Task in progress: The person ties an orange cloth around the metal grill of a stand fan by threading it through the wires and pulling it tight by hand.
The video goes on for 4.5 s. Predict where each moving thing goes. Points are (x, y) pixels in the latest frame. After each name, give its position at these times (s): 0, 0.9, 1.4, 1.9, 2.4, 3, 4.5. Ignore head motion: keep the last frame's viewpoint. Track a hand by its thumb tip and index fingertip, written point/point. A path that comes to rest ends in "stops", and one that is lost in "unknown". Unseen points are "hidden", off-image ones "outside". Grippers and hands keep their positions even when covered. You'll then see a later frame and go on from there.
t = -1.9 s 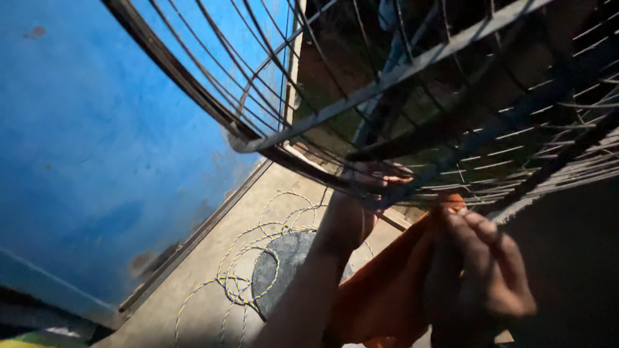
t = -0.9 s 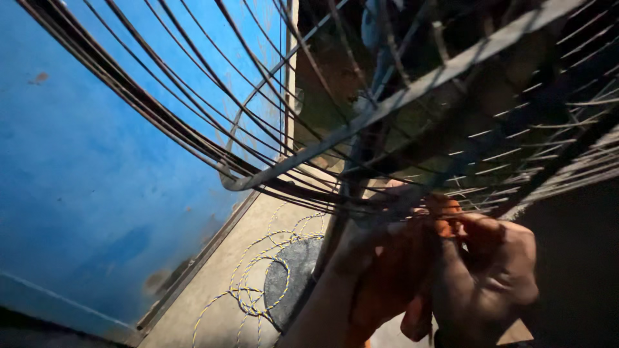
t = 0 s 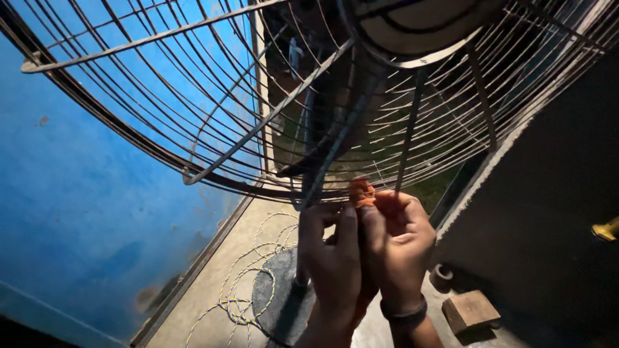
orange cloth: (368, 256) (363, 265) (353, 269) (350, 283) (342, 303) (370, 313) (347, 278)
left hand: (351, 207)/(342, 207) (351, 216)/(345, 215) (343, 215)/(330, 224) (350, 210)/(349, 211) (340, 225)/(325, 219) (369, 229)/(359, 221) (332, 233)/(339, 225)
right hand: (370, 205)/(379, 194) (383, 215)/(388, 205) (354, 226)/(365, 217) (359, 242)/(370, 209) (339, 241)/(357, 210) (365, 241)/(382, 226) (353, 233)/(362, 212)

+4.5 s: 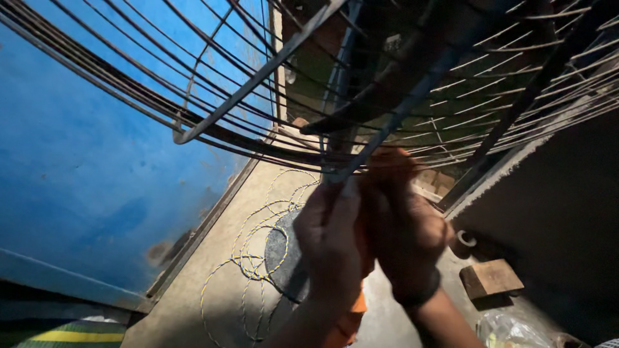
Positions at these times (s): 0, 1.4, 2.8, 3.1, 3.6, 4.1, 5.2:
orange cloth: (364, 242) (491, 223) (495, 229) (617, 209) (476, 219) (576, 177) (471, 211)
left hand: (349, 191)/(358, 182) (485, 231)/(485, 219) (491, 262)/(502, 241) (583, 252)/(597, 226) (457, 263)/(462, 247) (567, 205)/(569, 185) (464, 241)/(463, 225)
right hand: (374, 192)/(386, 169) (520, 220)/(510, 203) (525, 188)/(506, 190) outside (503, 200)/(485, 197) outside/(595, 132) (491, 183)/(475, 187)

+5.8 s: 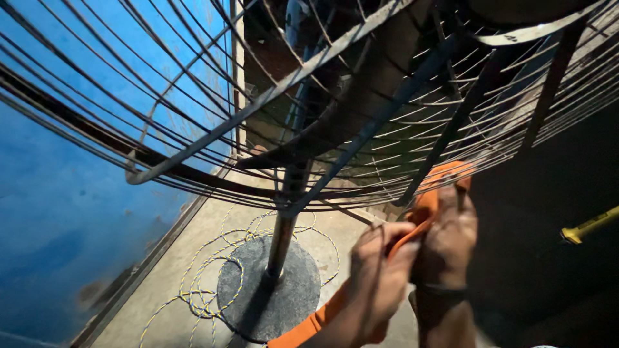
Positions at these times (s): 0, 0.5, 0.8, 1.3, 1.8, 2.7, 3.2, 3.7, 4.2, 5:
orange cloth: (423, 213) (381, 224) (408, 200) (360, 221) (307, 232) (406, 190) (411, 266) (459, 229) (472, 254) (444, 252)
left hand: (417, 240)/(417, 227) (375, 253)/(369, 234) (400, 221)/(400, 213) (351, 251)/(342, 242) (300, 268)/(297, 261) (398, 228)/(382, 210) (411, 211)/(407, 189) (418, 267)/(425, 256) (460, 226)/(467, 213) (451, 164)/(476, 122)
right hand: (452, 186)/(437, 193) (407, 203)/(406, 190) (438, 181)/(431, 173) (383, 209)/(367, 199) (308, 214)/(299, 217) (414, 139)/(410, 148) (496, 80)/(515, 91) (469, 217)/(477, 205) (538, 137)/(560, 130) (514, 107)/(530, 88)

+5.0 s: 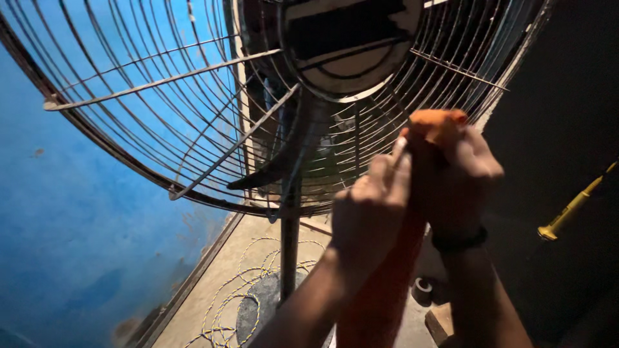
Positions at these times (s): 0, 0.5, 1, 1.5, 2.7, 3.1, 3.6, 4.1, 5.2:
orange cloth: (411, 227) (411, 257) (400, 268) (388, 249) (402, 177) (388, 186) (398, 172) (398, 214) (386, 226)
left hand: (396, 175)/(400, 150) (408, 182)/(404, 173) (419, 188)/(417, 193) (396, 157)/(391, 150) (398, 200)/(399, 210) (382, 223)/(381, 225) (386, 199)/(384, 205) (388, 202)/(383, 199) (368, 223)/(370, 192)
right hand: (415, 138)/(423, 126) (419, 147)/(446, 127) (423, 157)/(444, 151) (401, 95)/(419, 82) (405, 165)/(417, 159) (391, 187)/(400, 171) (400, 161)/(412, 142) (381, 159)/(406, 131) (383, 173)/(383, 163)

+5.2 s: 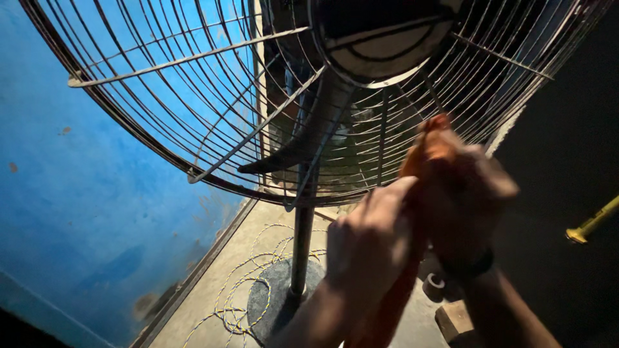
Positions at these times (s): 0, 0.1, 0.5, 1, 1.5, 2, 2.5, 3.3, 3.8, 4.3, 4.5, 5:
orange cloth: (421, 217) (430, 197) (417, 183) (418, 154) (413, 148) (410, 169) (401, 194) (392, 242) (360, 227) (359, 296) (377, 255) (448, 278)
left hand: (400, 213)/(404, 181) (413, 195)/(416, 171) (419, 206)/(402, 196) (419, 194)/(406, 184) (429, 195)/(412, 184) (438, 219)/(413, 193) (423, 244)/(401, 234) (408, 280)/(390, 257) (367, 243)/(358, 217) (368, 242)/(353, 187) (375, 291)/(377, 275) (451, 236)/(458, 206)
right hand: (423, 160)/(425, 150) (426, 139)/(450, 115) (401, 134)/(422, 105) (412, 143)/(423, 115) (410, 118)/(431, 95) (394, 132)/(405, 108) (392, 164)/(397, 146) (389, 206)/(394, 198) (345, 185)/(364, 172) (361, 162)/(359, 153) (377, 247)/(383, 233) (465, 175)/(474, 156)

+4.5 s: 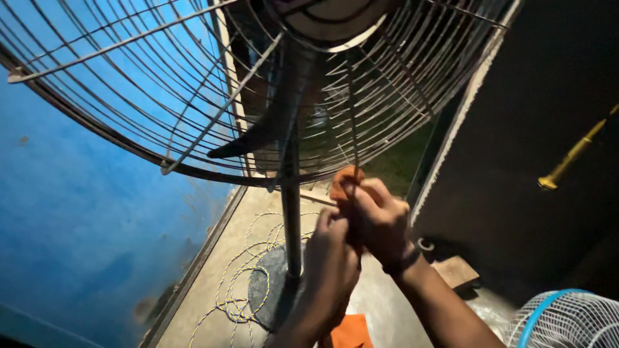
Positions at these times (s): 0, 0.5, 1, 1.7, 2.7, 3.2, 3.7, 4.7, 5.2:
orange cloth: (346, 208) (404, 210) (424, 167) (417, 78) (367, 180) (372, 197) (412, 230) (349, 253) (406, 231)
left hand: (351, 240)/(351, 226) (401, 174)/(403, 146) (401, 200)/(407, 182) (389, 86)/(380, 70) (362, 226)/(356, 226) (355, 232)/(353, 236) (399, 223)/(390, 241) (329, 256)/(326, 251) (400, 208)/(392, 247)
right hand: (344, 200)/(346, 185) (406, 117)/(408, 98) (433, 161)/(438, 162) (388, 148)/(394, 141) (383, 166)/(370, 152) (376, 189)/(376, 179) (419, 209)/(416, 204) (371, 235)/(352, 230) (411, 222)/(407, 223)

